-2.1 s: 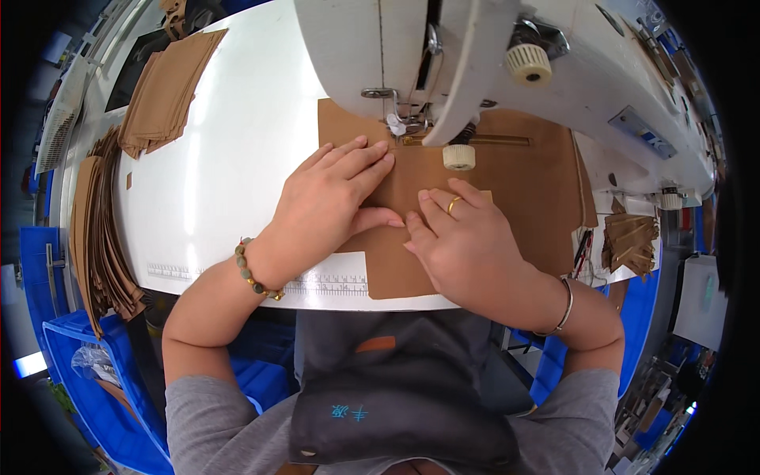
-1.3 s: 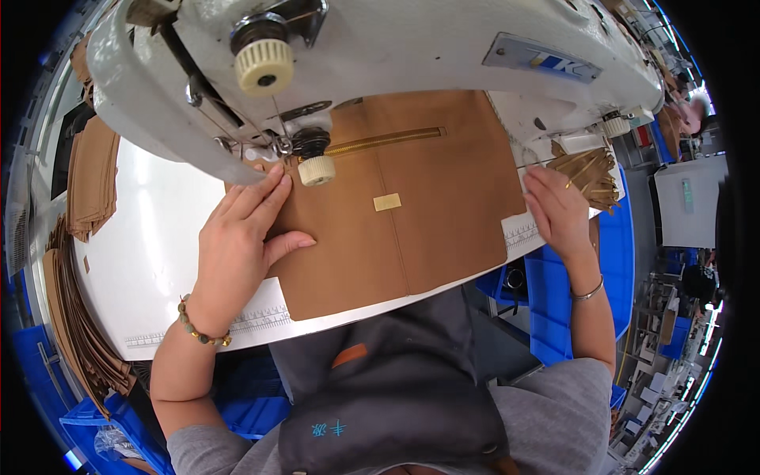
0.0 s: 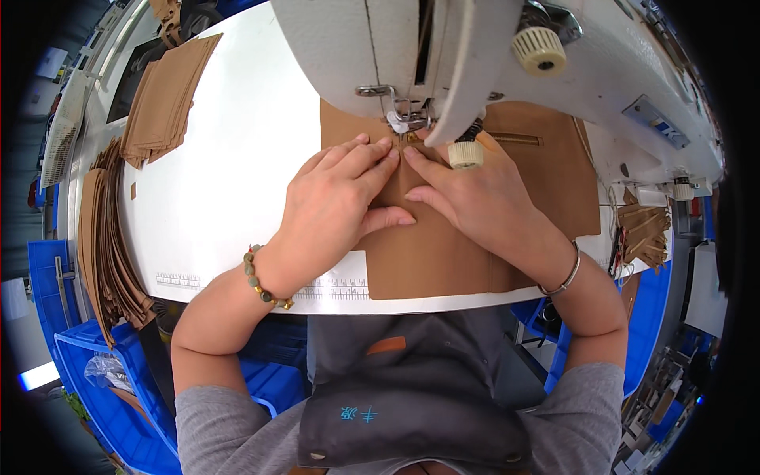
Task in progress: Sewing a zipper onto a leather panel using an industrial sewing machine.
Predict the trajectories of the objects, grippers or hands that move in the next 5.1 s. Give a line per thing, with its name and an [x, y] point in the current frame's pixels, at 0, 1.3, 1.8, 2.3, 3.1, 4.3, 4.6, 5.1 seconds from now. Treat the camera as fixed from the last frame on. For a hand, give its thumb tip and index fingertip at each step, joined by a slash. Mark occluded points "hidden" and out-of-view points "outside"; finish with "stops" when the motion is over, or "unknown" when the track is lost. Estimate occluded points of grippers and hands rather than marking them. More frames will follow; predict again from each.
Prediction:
brown leather panel with zipper and gold plate: [481, 192] [463, 187] [440, 188] [451, 188] [481, 188] [480, 181] stops
left hand: [403, 220]/[392, 150] [379, 219]/[376, 150] [378, 226]/[364, 149] [377, 225]/[373, 152] [406, 217]/[393, 149] [408, 205]/[397, 138] [408, 205]/[397, 137] [409, 208]/[396, 145]

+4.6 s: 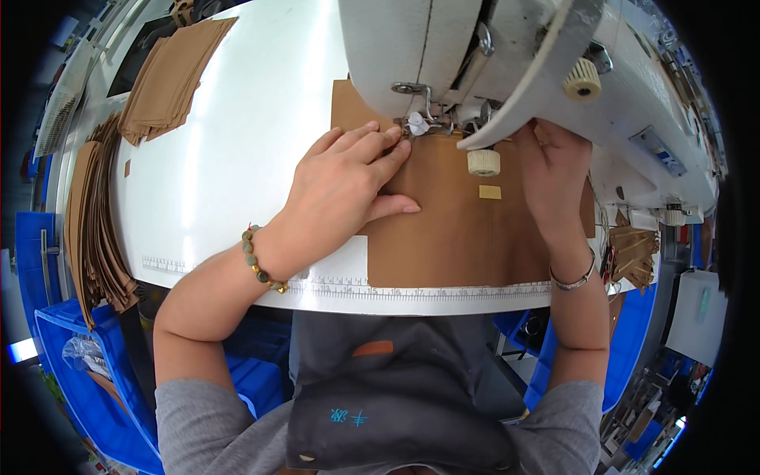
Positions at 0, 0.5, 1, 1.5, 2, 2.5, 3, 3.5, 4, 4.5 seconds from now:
brown leather panel with zipper and gold plate: [484, 186] [485, 188] [482, 179] [476, 174] [461, 171] [440, 227] [452, 268] [458, 267] [442, 299] [448, 285]
red and black thread snips: [606, 264] [606, 264] [606, 264] [606, 264] [606, 264] [606, 264] [590, 249] [407, 206] [413, 184] [580, 220]
left hand: [409, 208]/[405, 140] [410, 210]/[403, 147] [403, 194]/[404, 139] [391, 197]/[407, 146] [398, 206]/[393, 139] [365, 268]/[374, 196] [371, 320]/[371, 258] [376, 323]/[374, 259] [362, 353]/[365, 302] [367, 329]/[369, 294]
right hand: [500, 115]/[499, 109] [479, 142]/[499, 149] [379, 257]/[395, 209] [295, 212]/[368, 111] [453, 271]/[454, 233] [592, 300]/[591, 282] [592, 252]/[586, 237] [414, 213]/[419, 203] [426, 197]/[428, 185] [559, 218]/[569, 184]

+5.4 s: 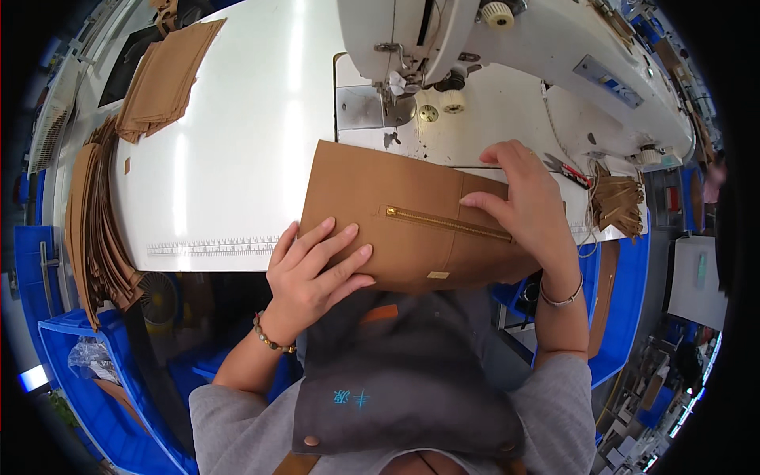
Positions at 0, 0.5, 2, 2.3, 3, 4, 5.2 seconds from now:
brown leather panel with zipper and gold plate: [443, 243] [434, 243] [607, 290] stops
brown zipper with gold teeth: hidden hidden hidden hidden [623, 212] [553, 247] [394, 231]
left hand: [367, 280]/[367, 249] [361, 277]/[359, 247] [324, 248]/[313, 218] [327, 253]/[317, 222] [338, 257]/[326, 227] [350, 256]/[343, 231] [381, 132]/[369, 115]
right hand: [469, 188]/[489, 163] [454, 199]/[479, 168] [642, 234]/[644, 225] [621, 196]/[618, 167] [630, 195]/[633, 187] [579, 211]/[579, 187] [398, 207]/[370, 188]

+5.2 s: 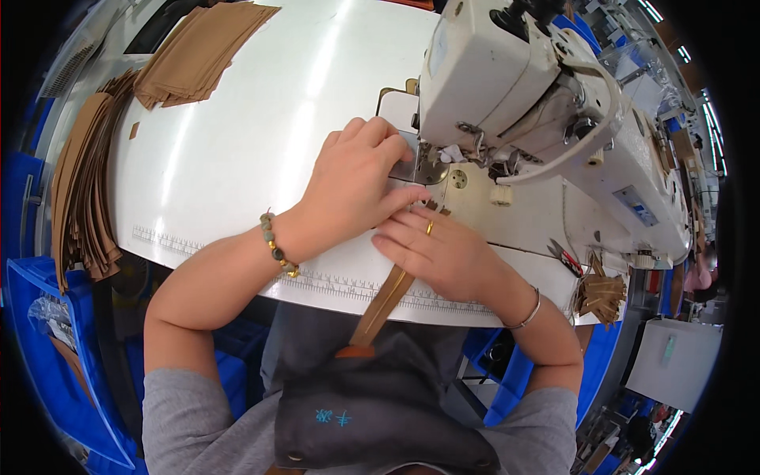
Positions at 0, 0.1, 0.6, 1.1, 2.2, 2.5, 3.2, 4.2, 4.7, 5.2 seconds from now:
brown zipper with gold teeth: [395, 285] [400, 289] [408, 295] [389, 261] [454, 317] [441, 291] [440, 297] [456, 278] [454, 275] [456, 268]
brown rectangular fabric piece: hidden hidden hidden hidden hidden [202, 47] [218, 33] [419, 257] [420, 255] [425, 255]
left hand: [408, 183]/[402, 163] [404, 177]/[396, 162] [404, 155]/[395, 143] [393, 158]/[395, 156] [383, 161]/[407, 144] [265, 70]/[267, 59] [202, 58]/[209, 53] [377, 219]/[368, 214] [382, 219]/[420, 185] [403, 234]/[416, 180]
right hand: [405, 262]/[383, 238] [405, 275]/[380, 253] [413, 277]/[396, 259] [400, 237]/[458, 159] [404, 303]/[418, 266] [415, 266]/[428, 251] [420, 264]/[428, 247] [438, 226]/[422, 200] [435, 227]/[424, 194] [444, 216]/[431, 182]

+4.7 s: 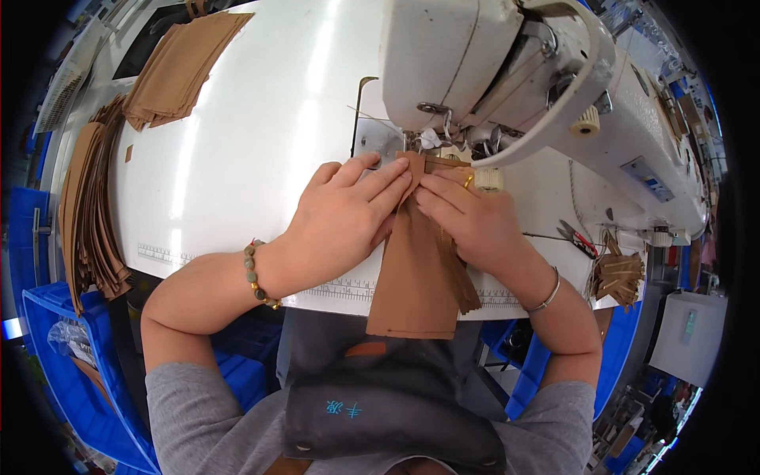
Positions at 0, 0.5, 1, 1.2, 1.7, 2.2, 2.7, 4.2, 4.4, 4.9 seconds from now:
brown zipper with gold teeth: [456, 267] [459, 259] [461, 250] [461, 248] [435, 288] [419, 329] [433, 257] [423, 244] [424, 245] [407, 236]
brown rectangular fabric piece: [416, 249] [422, 249] [425, 238] [426, 236] [428, 228] [433, 235] stops
left hand: [375, 214]/[411, 175] [399, 228]/[406, 170] [399, 213]/[406, 161] [397, 210]/[405, 161] [369, 338]/[384, 313] [386, 233]/[401, 201] [398, 251]/[400, 189] [395, 253]/[397, 185] [396, 250]/[403, 178] [385, 231]/[406, 164]
right hand: [433, 217]/[416, 184] [442, 205]/[423, 170] [446, 188]/[426, 163] [445, 186]/[421, 160] [425, 297]/[395, 277] [416, 337]/[401, 307] [441, 232]/[433, 205] [428, 218]/[417, 189] [427, 219]/[414, 191] [417, 230]/[410, 178]

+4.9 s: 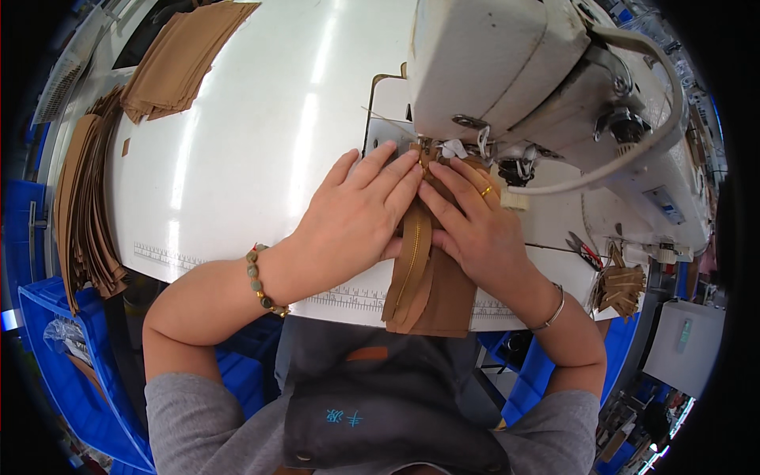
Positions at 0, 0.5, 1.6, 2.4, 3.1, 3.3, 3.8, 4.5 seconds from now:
brown rectangular fabric piece: [441, 247] [436, 250] [441, 246] [450, 235] [447, 246] [447, 246] [452, 249] [454, 243]
left hand: [392, 236]/[418, 168] [411, 245]/[417, 171] [403, 230]/[422, 169] [389, 298]/[418, 266] [388, 304]/[417, 270] [391, 309]/[419, 273] [291, 272]/[274, 233] [58, 215]/[59, 210]
right hand: [426, 237]/[422, 183] [425, 248]/[423, 191] [428, 240]/[429, 183] [406, 322]/[408, 316] [416, 234]/[420, 191] [412, 247]/[418, 190] [420, 266]/[425, 189] [422, 262]/[428, 184]

